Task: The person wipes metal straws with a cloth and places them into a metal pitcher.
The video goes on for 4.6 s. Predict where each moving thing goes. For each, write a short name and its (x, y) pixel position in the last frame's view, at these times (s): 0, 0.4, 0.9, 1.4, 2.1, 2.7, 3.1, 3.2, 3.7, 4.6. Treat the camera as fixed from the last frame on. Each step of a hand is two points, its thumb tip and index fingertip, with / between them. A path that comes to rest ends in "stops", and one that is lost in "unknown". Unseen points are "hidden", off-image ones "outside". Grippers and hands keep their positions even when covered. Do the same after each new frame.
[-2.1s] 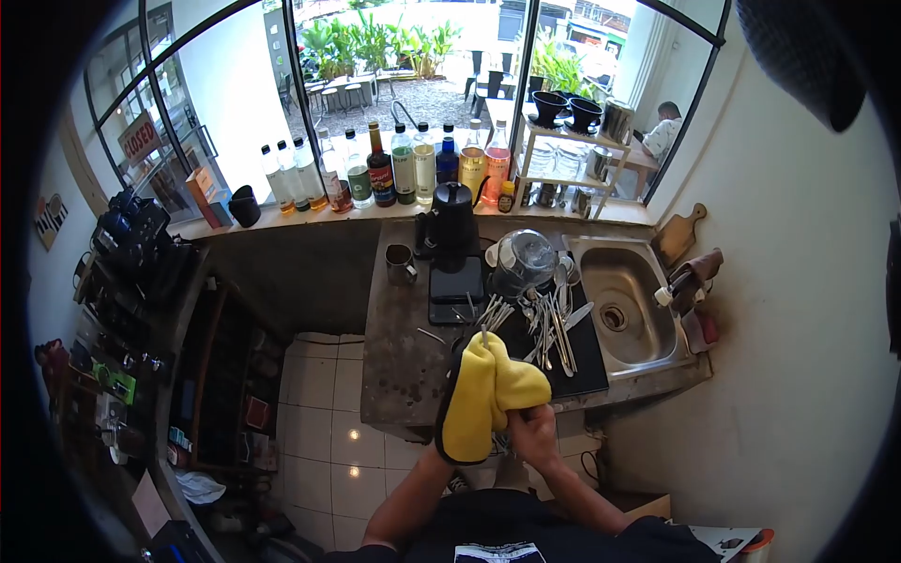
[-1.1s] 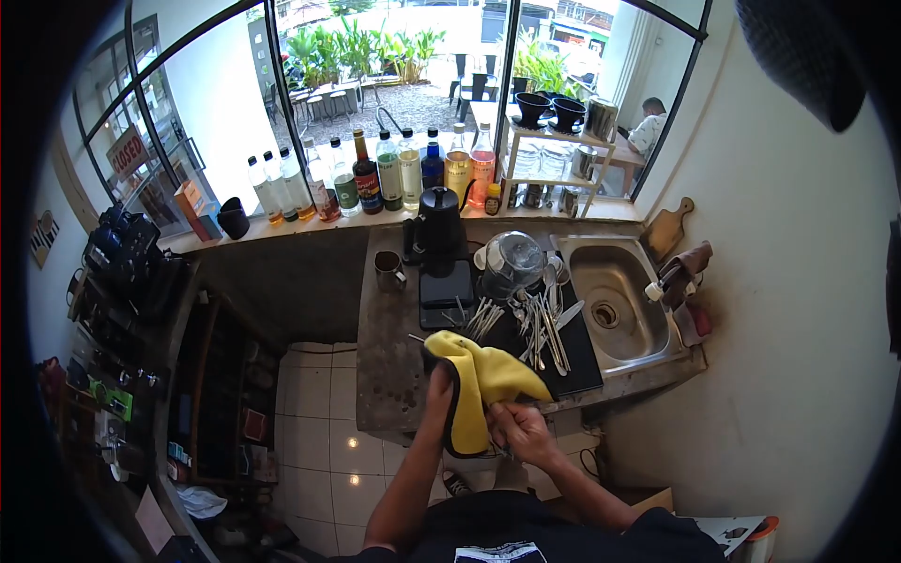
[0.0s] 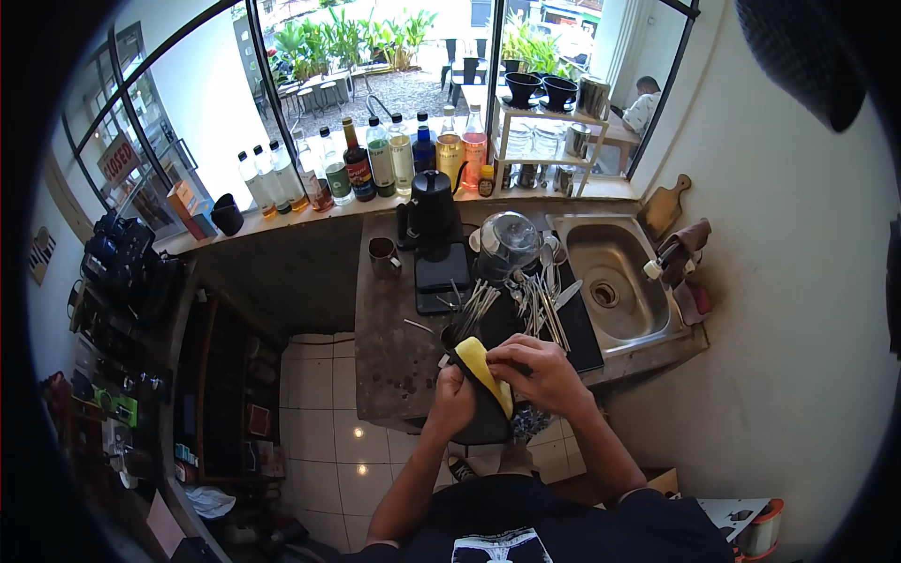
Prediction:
yellow and grey cloth: (481, 386) (498, 401) (491, 384) (503, 407) (420, 436) (409, 438) (402, 406) (401, 392) (378, 406) (417, 428)
bent metal straw: (490, 365) (513, 331) (495, 360) (494, 351) (479, 302) (460, 295) hidden hidden hidden hidden
left hand: (472, 368)/(487, 370) (484, 381)/(502, 379) (479, 370)/(498, 364) (485, 382)/(502, 378) (380, 414)/(405, 403) (357, 421)/(379, 405) (367, 410)/(387, 386) (374, 402)/(384, 378) (369, 407)/(366, 387) (431, 410)/(416, 386)
right hand: (495, 369)/(491, 356) (521, 326)/(520, 323) (497, 354)/(500, 349) (491, 338)/(487, 343) (499, 273)/(498, 274) (446, 323)/(445, 302) (427, 393)/(424, 368) (420, 403)/(416, 379) (477, 413)/(476, 410) (564, 305)/(566, 307)

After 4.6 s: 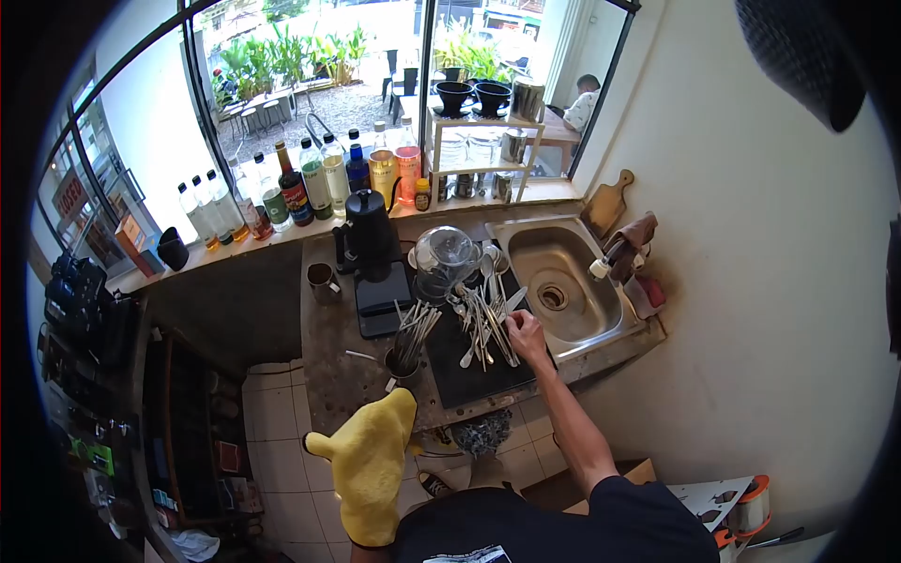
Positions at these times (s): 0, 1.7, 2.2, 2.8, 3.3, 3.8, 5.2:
yellow and grey cloth: (369, 457) (394, 407) (402, 413) (405, 418) (411, 423) (413, 442) (423, 430)
bent metal straw: (508, 324) (424, 383) (431, 354) (420, 365) (429, 375) (432, 366) (453, 348)
left hand: (380, 439)/(363, 415) (425, 393)/(419, 375) (436, 389)/(432, 367) (421, 385)/(418, 365) (429, 383)/(426, 373) (424, 386)/(435, 404) (450, 380)/(449, 401)
right hand: (508, 315)/(511, 317) (443, 401)/(436, 408) (465, 348)/(450, 346) (427, 371)/(423, 366) (427, 365)/(427, 366) (441, 338)/(428, 350) (460, 309)/(463, 317)

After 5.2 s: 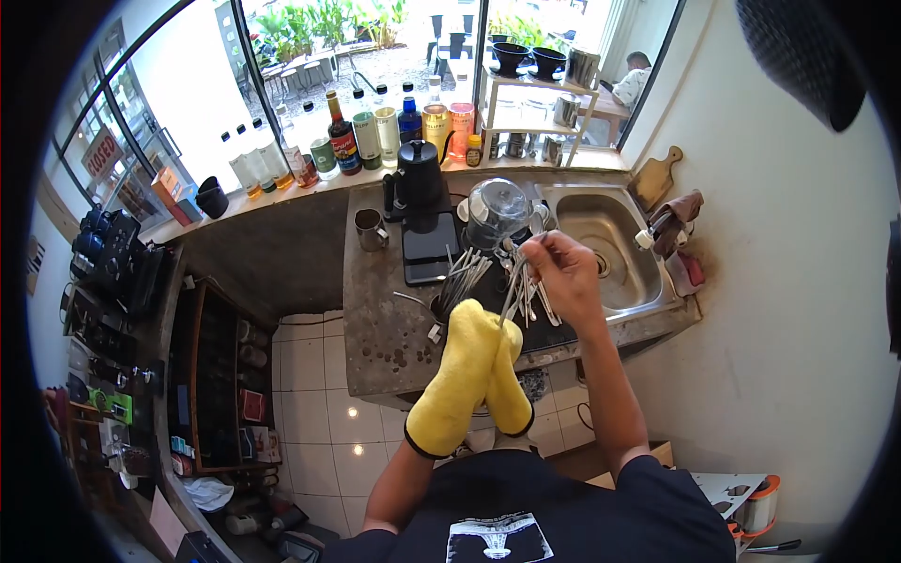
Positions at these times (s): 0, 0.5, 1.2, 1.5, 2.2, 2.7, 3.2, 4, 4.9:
yellow and grey cloth: (469, 374) (456, 383) (458, 390) (428, 418) (397, 428) (410, 418) (420, 406) (474, 352) (472, 291)
bent metal straw: (511, 289) (508, 298) (506, 305) (496, 247) (427, 282) hidden hidden hidden hidden
bent metal straw: hidden hidden hidden hidden hidden hidden (545, 287) (550, 338) (510, 361)
left hand: (501, 325)/(498, 346) (470, 333)/(481, 344) (482, 363)/(482, 361) (437, 373)/(455, 377) (429, 421)/(409, 387) (441, 411)/(424, 378) (445, 405)/(433, 378) (504, 360)/(505, 343) (498, 304)/(497, 291)
right hand: (522, 249)/(524, 258) (534, 256)/(531, 255) (516, 252)/(524, 257) (533, 211)/(536, 216) (423, 283)/(425, 277) (432, 284)/(428, 258) (541, 282)/(548, 286) (554, 304)/(553, 307) (503, 318)/(494, 336)

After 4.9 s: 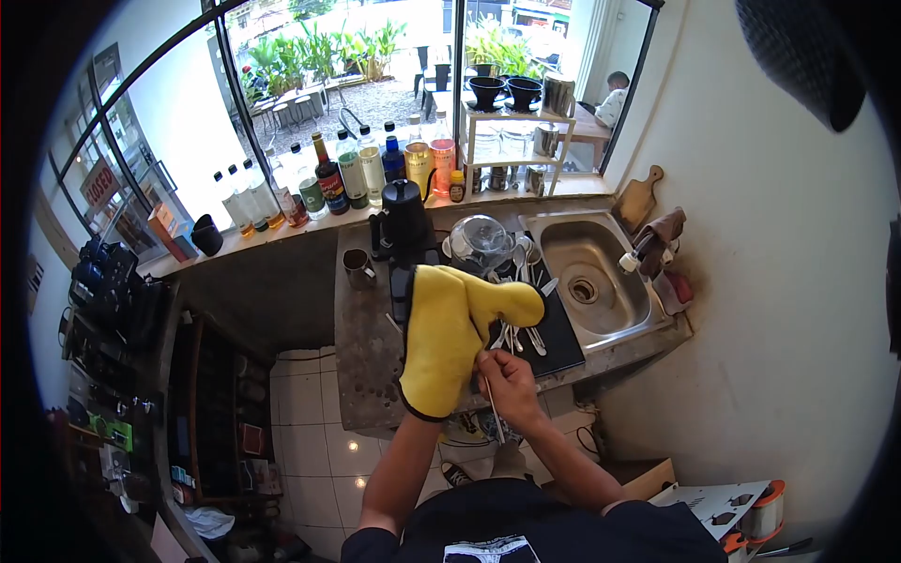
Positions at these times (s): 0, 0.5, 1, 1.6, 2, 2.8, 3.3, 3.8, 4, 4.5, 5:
yellow and grey cloth: (452, 328) (445, 331) (449, 335) (448, 358) (462, 366) (454, 356) hidden hidden hidden hidden (431, 433)
bent metal straw: (490, 394) (496, 378) (494, 387) (486, 317) (477, 310) (478, 295) (477, 304) (461, 307) (475, 296) (474, 301) (497, 261)
left hand: (477, 339)/(476, 327) (449, 311)/(467, 321) (464, 326)/(473, 322) (456, 319)/(468, 326) (467, 339)/(471, 322) (470, 312)/(479, 302) unknown
right hand: (481, 354)/(473, 371) (488, 352)/(482, 372) (479, 354)/(475, 372) (504, 315)/(509, 321) (486, 308)/(477, 313) (482, 288)/(493, 299) (481, 282)/(481, 291) (467, 307)/(467, 309) (474, 288)/(475, 294) (471, 305)/(472, 315) (522, 218)/(512, 229)

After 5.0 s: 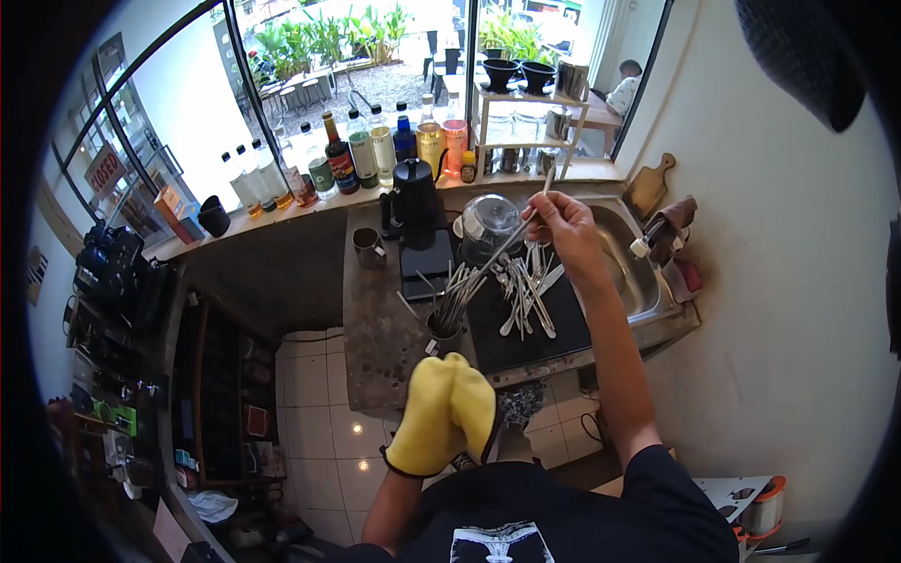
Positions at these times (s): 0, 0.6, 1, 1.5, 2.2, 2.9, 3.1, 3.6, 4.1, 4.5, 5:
yellow and grey cloth: (442, 412) (365, 431) (373, 423) (389, 417) (448, 394) (495, 290) (492, 290) (475, 284) (475, 270) (474, 313) (467, 325)
bent metal straw: (512, 238) (420, 281) hidden hidden hidden hidden hidden hidden hidden hidden hidden
bent metal straw: hidden hidden hidden hidden (547, 305) (522, 327) (506, 342) (505, 301) (494, 308) (498, 283) (476, 245)
left hand: (454, 374)/(468, 381) (358, 414)/(370, 412) (373, 404)/(382, 401) (392, 403)/(400, 397) (462, 386)/(468, 379) (518, 259)/(526, 252) (510, 272)/(518, 267) (489, 273)/(496, 268) (479, 228)/(486, 223) (485, 283)/(498, 278) (483, 280)/(492, 273)
right hand: (539, 196)/(528, 206) (422, 288)/(424, 288) (424, 291)/(417, 280) (502, 254)/(501, 248) (546, 294)/(549, 298) (528, 331)/(520, 328) (512, 332)/(501, 331) (509, 317)/(504, 315) (497, 318)/(496, 317) (512, 307)/(501, 312) (503, 334)/(500, 332)

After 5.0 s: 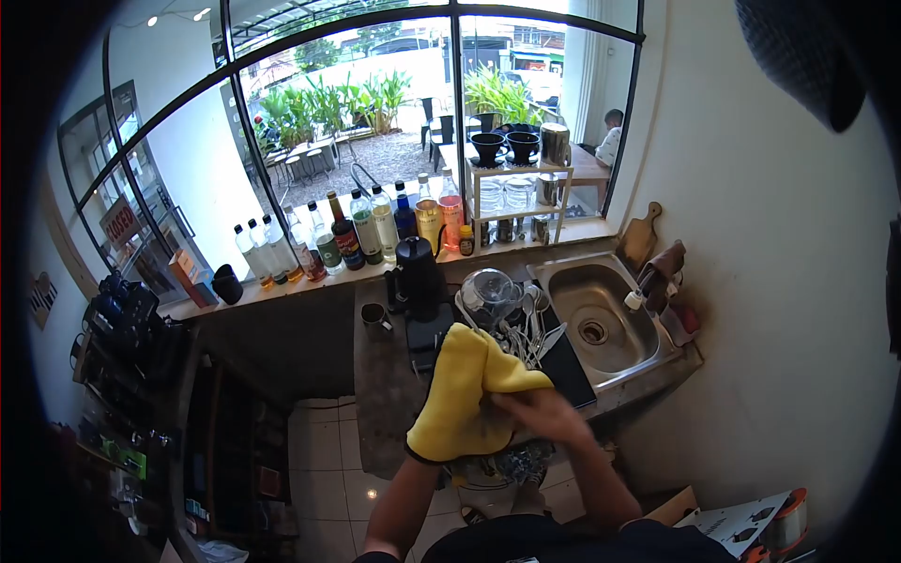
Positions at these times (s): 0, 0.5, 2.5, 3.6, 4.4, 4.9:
yellow and grey cloth: (466, 391) (477, 410) (459, 457) (386, 487) (453, 462) (464, 414)
bent metal straw: (470, 321) (509, 344) (518, 325) (425, 354) hidden hidden
metal straw: hidden hidden hidden hidden (545, 357) (517, 406)
left hand: (477, 352)/(486, 344) (492, 368)/(508, 364) (478, 435)/(488, 422) (410, 477)/(401, 464) (473, 464)/(469, 453) (492, 415)/(486, 400)
right hand: (499, 397)/(497, 396) (514, 329)/(509, 340) (542, 271)/(537, 277) (433, 358)/(427, 335) (542, 349)/(548, 354) (512, 395)/(507, 395)

